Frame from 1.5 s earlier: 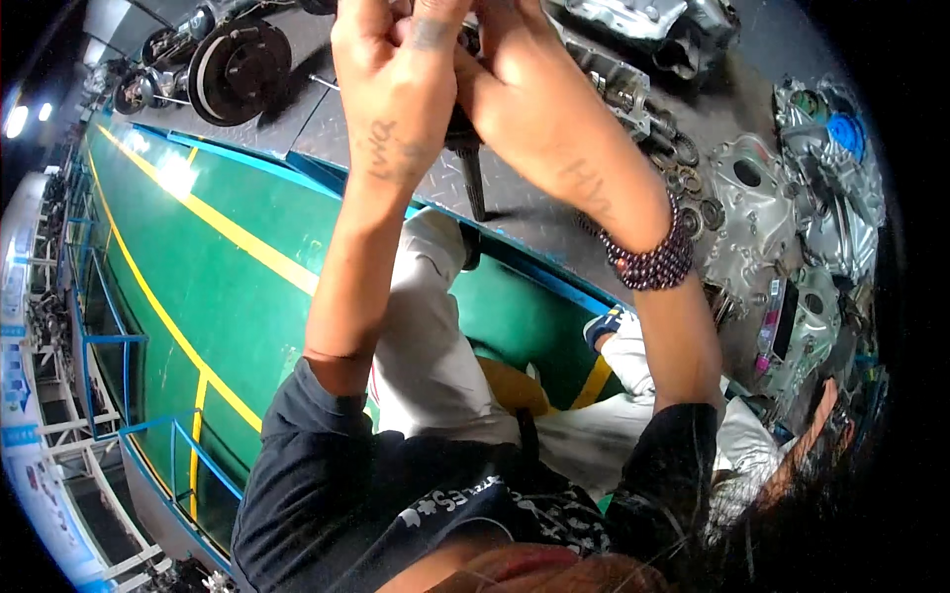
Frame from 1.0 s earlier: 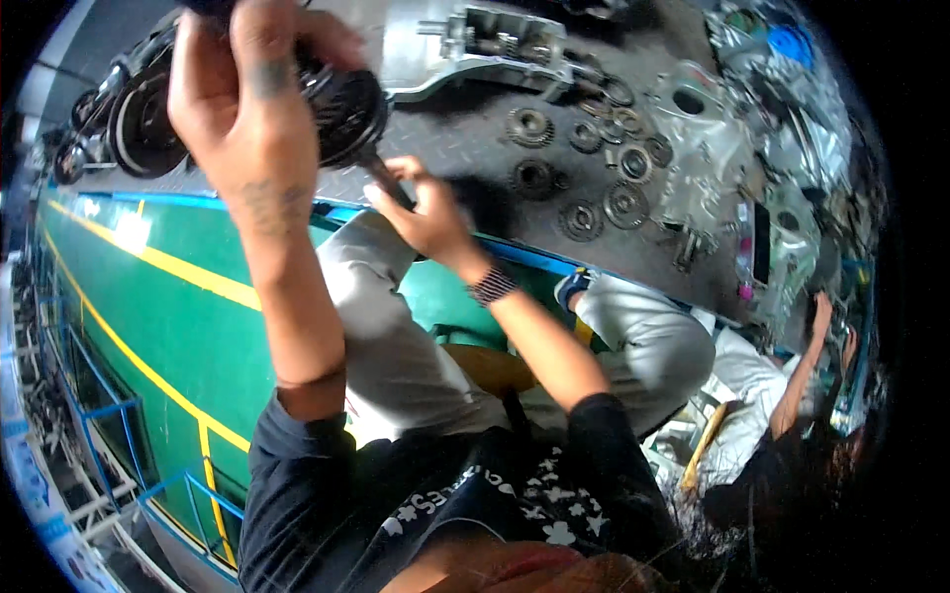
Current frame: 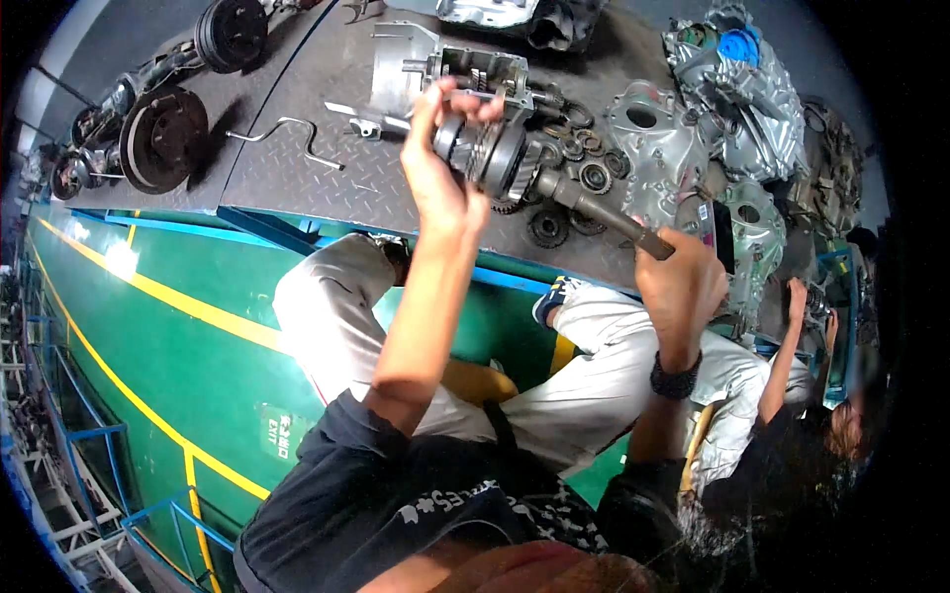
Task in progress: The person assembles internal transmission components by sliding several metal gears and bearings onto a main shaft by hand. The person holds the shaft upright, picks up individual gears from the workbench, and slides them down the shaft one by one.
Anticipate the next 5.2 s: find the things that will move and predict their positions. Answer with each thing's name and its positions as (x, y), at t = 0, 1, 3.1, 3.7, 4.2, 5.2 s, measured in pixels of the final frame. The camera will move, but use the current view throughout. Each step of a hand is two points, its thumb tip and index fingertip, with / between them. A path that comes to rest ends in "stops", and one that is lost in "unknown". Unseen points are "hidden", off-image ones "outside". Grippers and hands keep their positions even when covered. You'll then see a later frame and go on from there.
splined main shaft with gears: (502, 162) (472, 143) (417, 111) (395, 114) (404, 115) (434, 144)
left hand: (423, 88)/(447, 83) (456, 156)/(450, 140) (435, 165)/(471, 140) (449, 199)/(413, 154) (464, 174)/(424, 130) (486, 170)/(438, 134)
right hand: (638, 225)/(655, 250) (499, 41)/(513, 32) (419, 119)/(436, 141) (405, 125)/(417, 129) (409, 129)/(434, 124) (646, 195)/(627, 171)

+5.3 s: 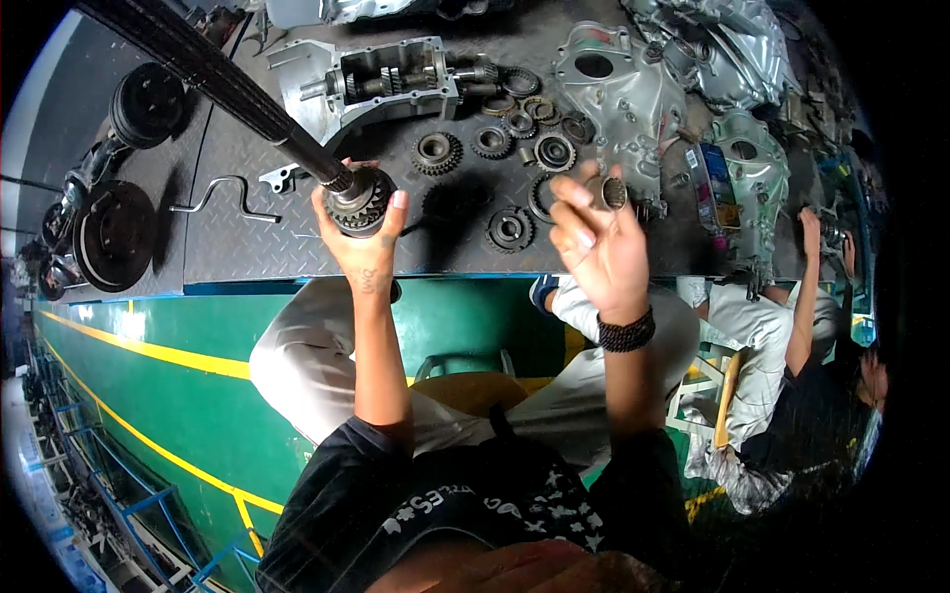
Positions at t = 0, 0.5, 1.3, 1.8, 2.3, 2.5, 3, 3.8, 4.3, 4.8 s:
splined main shaft with gears: (340, 181) (364, 157) (350, 168) (346, 179) (361, 173) (347, 180) (394, 143) (371, 139) (373, 143) (354, 171)
small bearing sleeve: (610, 193) (567, 242) (590, 208) (572, 195) (566, 149) (561, 114) outside (368, 167) (375, 165) (360, 185)
left hand: (402, 191)/(343, 167) (413, 186)/(354, 163) (408, 188)/(348, 164) (411, 196)/(347, 169) (418, 195)/(354, 165) (413, 196)/(351, 166) (426, 192)/(366, 160) (418, 185)/(361, 150) (418, 183)/(363, 153) (407, 189)/(352, 161)
right hand: (615, 170)/(584, 169) (574, 206)/(561, 231) (593, 210)/(575, 201) (565, 203)/(577, 190) (493, 205)/(487, 180) (480, 191)/(473, 170) outside (378, 181)/(361, 144) (397, 160)/(377, 133) (530, 208)/(522, 175)

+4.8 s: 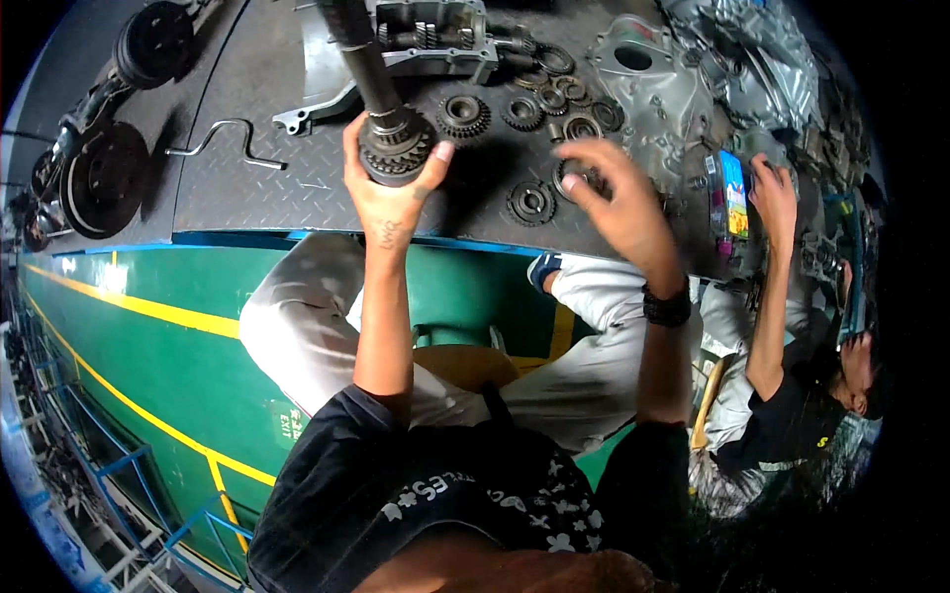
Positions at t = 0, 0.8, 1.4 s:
splined main shaft with gears: (387, 119) (362, 131) (372, 130)
small bearing sleeve: (392, 135) (375, 145) (383, 144)
dark toothed metal gear: (472, 166) (472, 166) (545, 78)
right hand: (565, 184)/(559, 150) (500, 163)/(494, 129) (576, 60)/(504, 56)

